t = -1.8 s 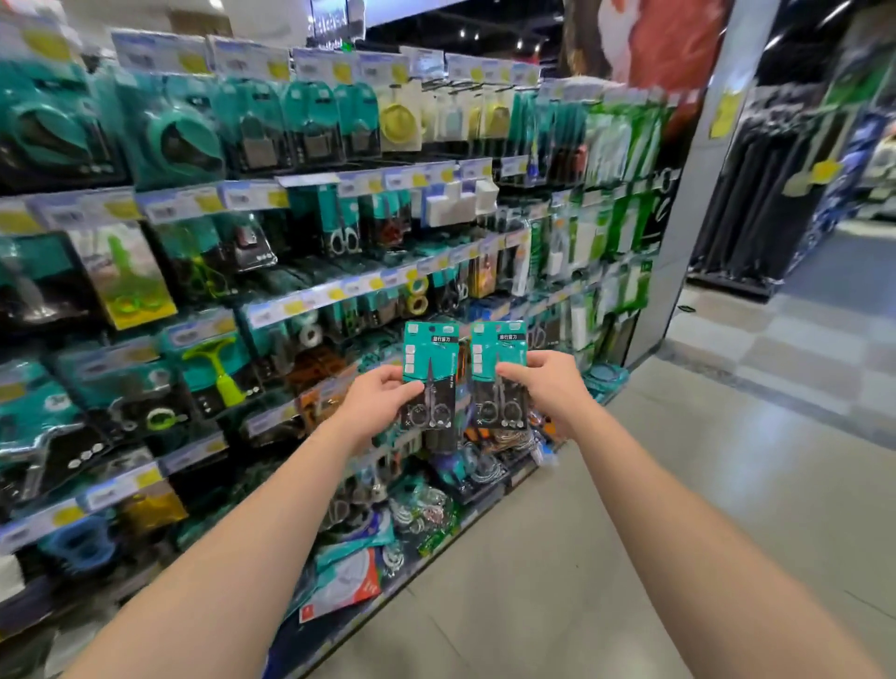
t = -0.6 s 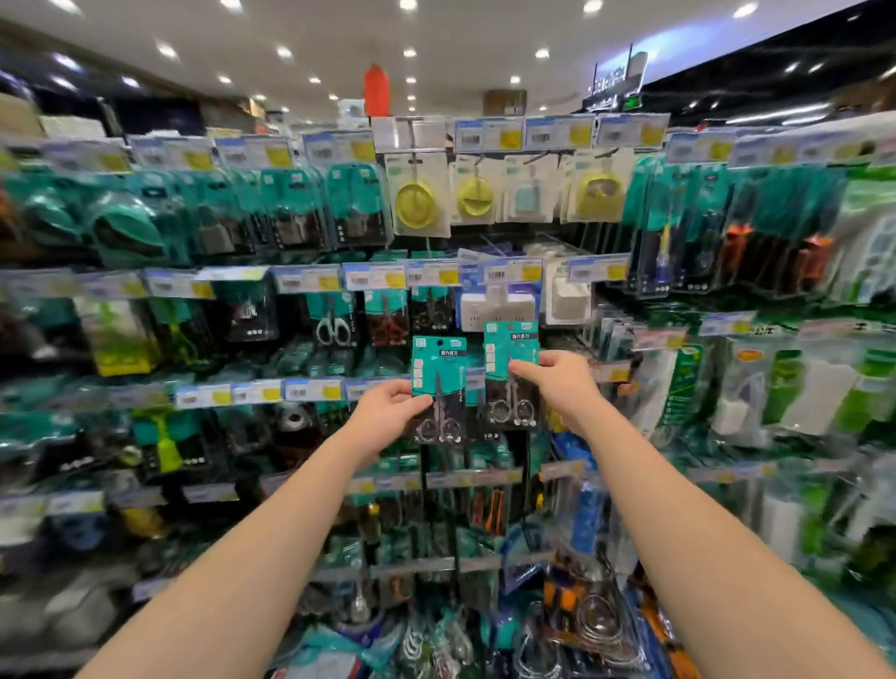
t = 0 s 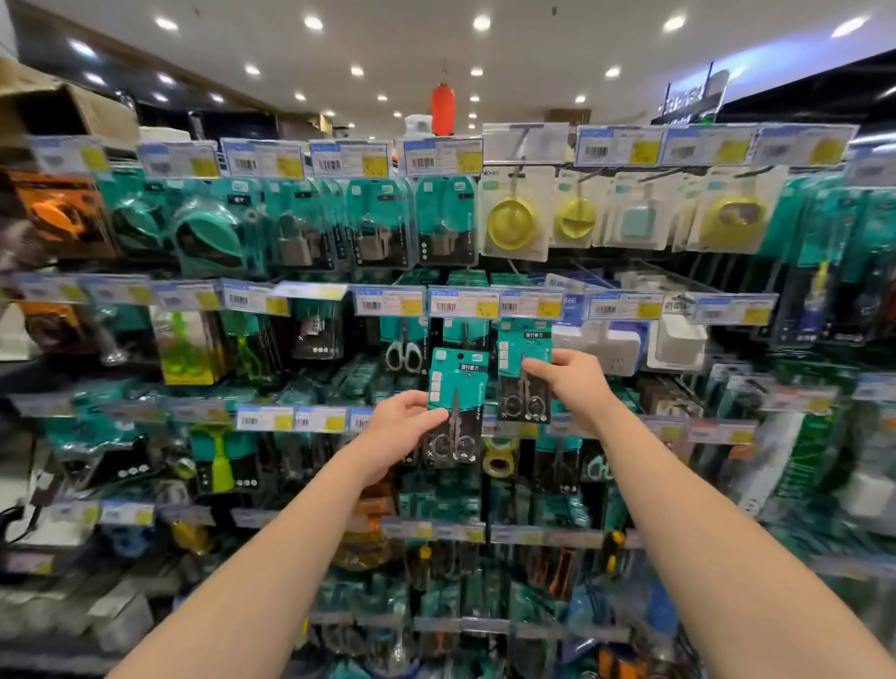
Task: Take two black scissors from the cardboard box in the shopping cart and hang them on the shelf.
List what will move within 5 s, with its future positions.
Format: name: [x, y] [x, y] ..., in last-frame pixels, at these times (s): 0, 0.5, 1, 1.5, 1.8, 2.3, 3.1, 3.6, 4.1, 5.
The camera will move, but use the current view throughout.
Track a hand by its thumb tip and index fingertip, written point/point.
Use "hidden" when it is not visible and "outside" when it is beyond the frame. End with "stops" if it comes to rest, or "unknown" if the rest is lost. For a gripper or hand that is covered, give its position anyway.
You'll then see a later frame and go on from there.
black scissors in teal pack: [525, 370] [518, 355] [523, 355] [518, 344] [525, 344] hidden hidden hidden hidden hidden
black scissors in teal pack: [456, 406] [452, 389] [464, 383] [481, 380] [494, 375] [517, 362] [521, 354] [520, 359] [516, 354] [517, 343]
left hand: [444, 409]/[438, 402] [440, 393]/[439, 387] [454, 387]/[453, 380] [471, 383]/[467, 375] [487, 375]/[479, 368] [504, 375]/[497, 366] [508, 361]/[502, 357] [507, 368]/[503, 365] [502, 355]/[496, 350] [514, 361]/[492, 347]
right hand: [522, 361]/[523, 360] [514, 334]/[533, 329] [520, 337]/[523, 342] [514, 320]/[529, 325] [537, 343]/[532, 344] [527, 356]/[525, 339] [530, 343]/[530, 327] [530, 349]/[528, 329] [523, 338]/[531, 323] [526, 327]/[539, 329]

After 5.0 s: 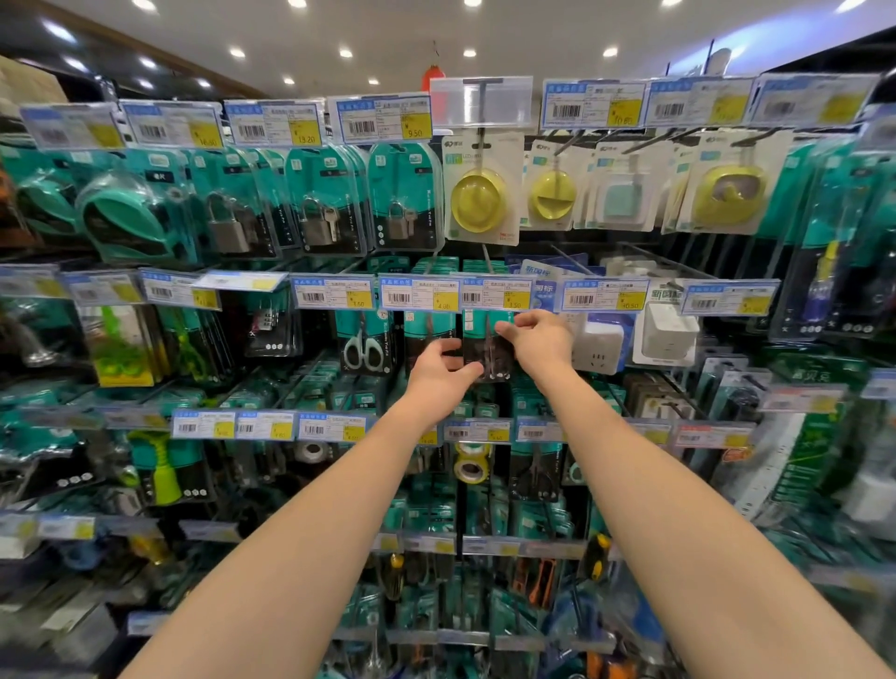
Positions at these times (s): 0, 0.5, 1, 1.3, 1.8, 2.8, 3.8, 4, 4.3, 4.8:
left hand: [482, 359]/[460, 343] [457, 361]/[457, 349] [351, 433]/[347, 415] [8, 577]/[7, 559] outside outside outside outside outside outside
right hand: [496, 319]/[512, 322] [502, 351]/[518, 344] [389, 429]/[383, 405] [95, 544]/[96, 512] outside outside outside outside outside outside

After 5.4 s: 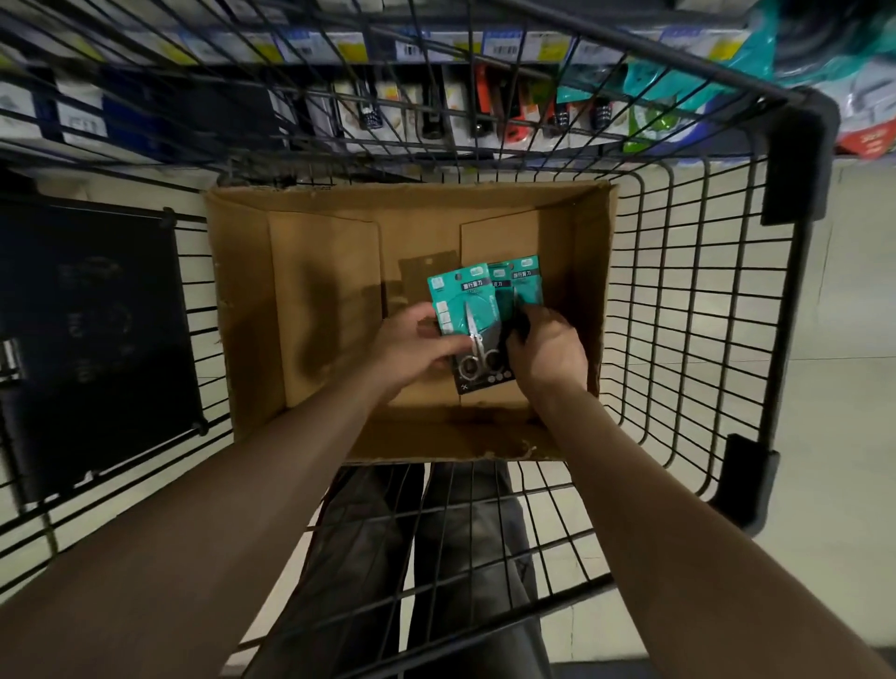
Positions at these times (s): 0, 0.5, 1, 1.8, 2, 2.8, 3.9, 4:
black scissors in teal pack: [470, 328] [408, 318] [382, 333] hidden hidden hidden hidden hidden
black scissors in teal pack: [505, 311] [486, 323] [499, 332] outside hidden hidden hidden hidden
left hand: [468, 343]/[457, 316] [407, 327]/[397, 308] [379, 336]/[366, 305] unknown
right hand: [515, 328]/[521, 304] [489, 330]/[520, 300] [497, 335]/[518, 317] outside unknown

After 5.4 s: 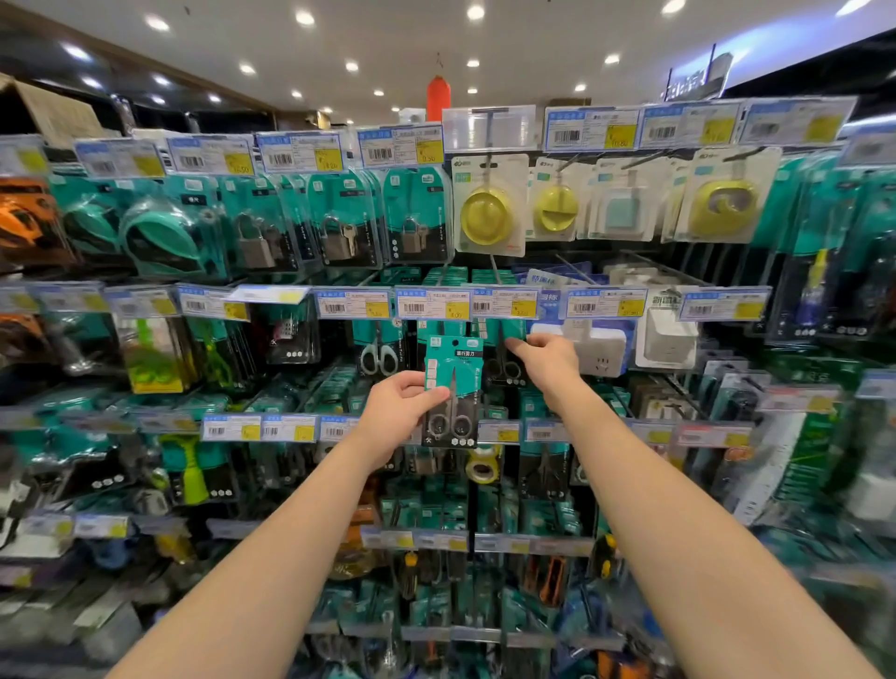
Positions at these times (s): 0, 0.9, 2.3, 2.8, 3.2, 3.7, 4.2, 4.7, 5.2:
black scissors in teal pack: [452, 392] [488, 377] [501, 357] [500, 352] [496, 345] [494, 344] hidden hidden hidden
left hand: [446, 390]/[441, 382] [482, 376]/[475, 365] [486, 353]/[479, 348] [489, 356]/[475, 345] [476, 363]/[467, 345] [347, 430]/[342, 410] outside outside outside
right hand: [508, 336]/[519, 338] [493, 382]/[497, 365] [511, 352]/[509, 334] [508, 341]/[518, 337] [507, 335]/[521, 343] [381, 436]/[382, 409] outside outside outside

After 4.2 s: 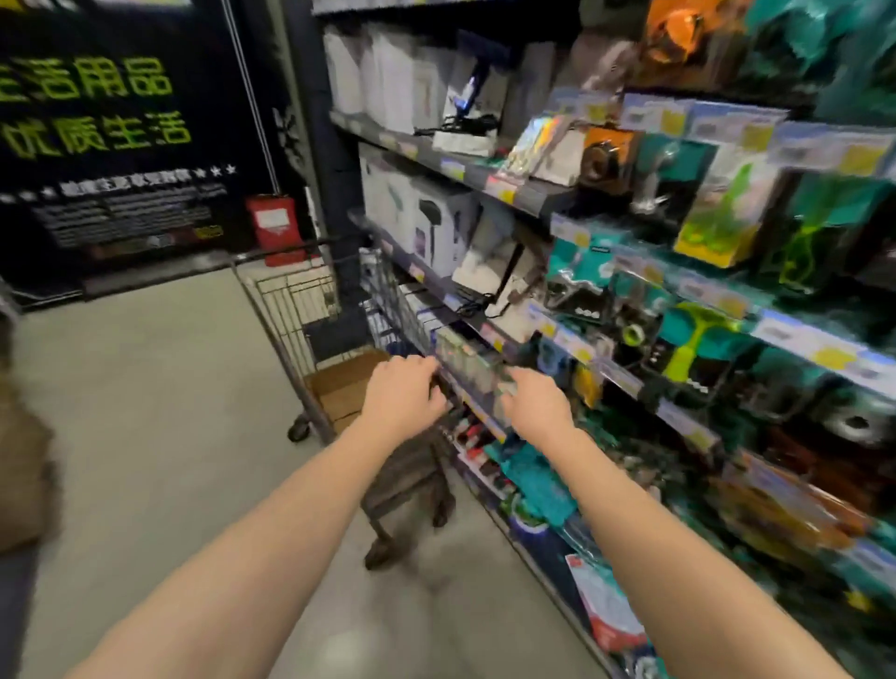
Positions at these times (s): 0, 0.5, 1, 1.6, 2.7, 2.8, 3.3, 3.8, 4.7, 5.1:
black scissors in teal pack: hidden [376, 440] [376, 440] [376, 440] [383, 437] [383, 440] [404, 424] [406, 429] [399, 430] [389, 396]
black scissors in teal pack: hidden hidden hidden hidden hidden hidden [389, 437] [389, 445] [393, 418] [385, 364]
left hand: [439, 388]/[434, 372] [253, 407]/[247, 396] [263, 349]/[261, 348] [301, 345]/[307, 343] [358, 398]/[358, 400] [361, 403]/[362, 404] [381, 433]/[387, 430] [387, 447]/[392, 442] [389, 425]/[394, 418] [383, 369]/[390, 369]
right hand: [508, 394]/[506, 384] [317, 397]/[330, 390] [318, 369]/[329, 368] [336, 363]/[347, 371] [375, 431]/[393, 441] [376, 434]/[392, 445] [396, 419]/[403, 426] [400, 424]/[407, 428] [395, 425]/[400, 426] [384, 391]/[387, 396]

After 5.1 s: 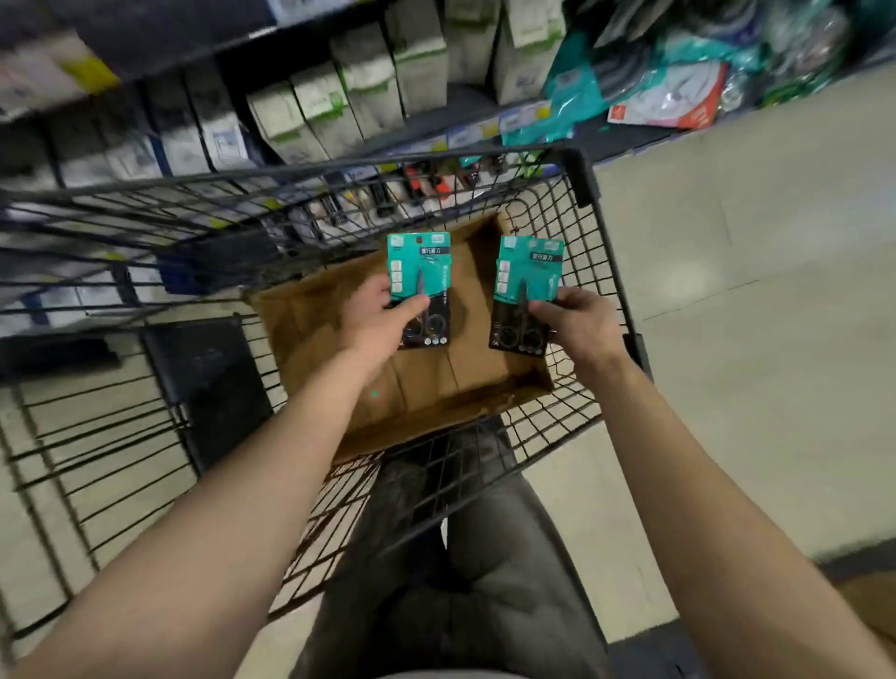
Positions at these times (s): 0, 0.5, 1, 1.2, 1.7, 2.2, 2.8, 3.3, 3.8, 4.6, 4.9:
black scissors in teal pack: [525, 294] outside outside outside hidden hidden hidden hidden hidden hidden hidden
black scissors in teal pack: [420, 290] [743, 240] outside hidden hidden hidden hidden hidden hidden hidden hidden
left hand: [427, 296]/[407, 281] [714, 254]/[708, 218] outside unknown
right hand: [532, 303]/[534, 299] outside outside outside unknown

